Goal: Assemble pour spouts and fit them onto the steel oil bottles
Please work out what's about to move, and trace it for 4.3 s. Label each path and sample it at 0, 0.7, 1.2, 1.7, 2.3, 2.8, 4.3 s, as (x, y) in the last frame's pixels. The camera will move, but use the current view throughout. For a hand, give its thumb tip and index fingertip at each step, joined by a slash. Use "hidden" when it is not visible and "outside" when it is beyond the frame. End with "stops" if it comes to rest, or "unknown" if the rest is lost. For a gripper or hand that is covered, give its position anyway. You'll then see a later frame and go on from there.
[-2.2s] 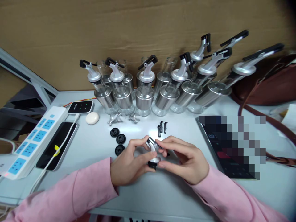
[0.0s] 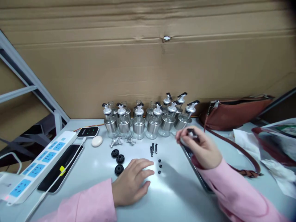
silver pour spout with black lever and stopper: (191, 134) (154, 99) (169, 66) (226, 106) (173, 171) (175, 185) (156, 182)
glass oil bottle with steel sleeve: (151, 114) (151, 113) (155, 91) (174, 164) (150, 188) (151, 185) (151, 210)
left hand: (147, 180)/(155, 175) (151, 188)/(158, 186) (149, 187)/(158, 188) (154, 194)/(141, 146) (157, 200)/(153, 163) (158, 211)/(156, 167) (159, 211)/(155, 169)
right hand: (177, 138)/(181, 141) (149, 105)/(153, 104) (160, 73)/(156, 69) (192, 100)/(180, 91) (157, 169)/(146, 159) (172, 185)/(163, 165) (157, 186)/(150, 173)

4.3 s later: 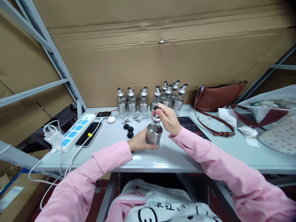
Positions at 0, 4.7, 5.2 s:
silver pour spout with black lever and stopper: (156, 115) (155, 86) (155, 86)
glass oil bottle with steel sleeve: (154, 134) (154, 99) (154, 99)
bare silver spout body: (137, 119) (131, 117) (141, 120)
right hand: (156, 109)/(153, 117) (129, 121)/(128, 117) (143, 122)/(144, 121)

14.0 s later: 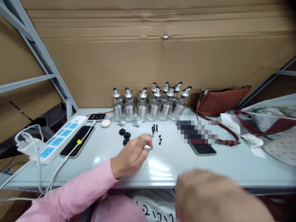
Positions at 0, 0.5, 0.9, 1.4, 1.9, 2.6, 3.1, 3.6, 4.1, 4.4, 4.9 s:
bare silver spout body: (148, 145) (143, 137) (148, 142) (145, 138) (143, 135) (144, 137) (144, 135) (145, 135) (148, 128) (146, 127) (145, 129)
tiny black spout cap: (160, 136) (160, 136) (160, 136) (154, 128) (148, 126) (149, 129) (148, 128) (149, 129) (152, 120) (152, 121) (150, 123)
left hand: (147, 149)/(151, 149) (147, 145)/(147, 138) (153, 152)/(151, 142) (148, 145)/(148, 138) (145, 144)/(147, 137) (144, 147)/(148, 139) (143, 146)/(147, 137) (145, 147)/(148, 137) (126, 125)/(130, 131) (135, 130)/(137, 129) (141, 136)/(140, 131)

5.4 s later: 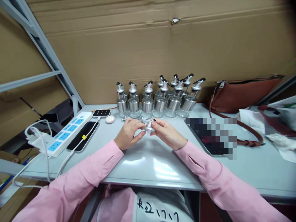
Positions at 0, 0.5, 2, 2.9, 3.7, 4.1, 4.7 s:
bare silver spout body: (149, 126) (153, 123) (151, 123) (153, 122) (147, 128) (152, 122) (154, 123)
round black stopper: (126, 129) (126, 129) (128, 131) (128, 132) (140, 126) (145, 126) (148, 131)
left hand: (144, 131)/(145, 129) (125, 122)/(132, 123) (130, 131)/(131, 132) (131, 131)/(131, 132) (134, 126)/(136, 126) (139, 129)/(143, 127) (144, 134)/(142, 133)
right hand: (151, 122)/(149, 128) (155, 116)/(153, 122) (153, 118)/(154, 123) (155, 118)/(155, 122) (151, 125)/(146, 125) (156, 118)/(152, 121) (156, 116)/(153, 122)

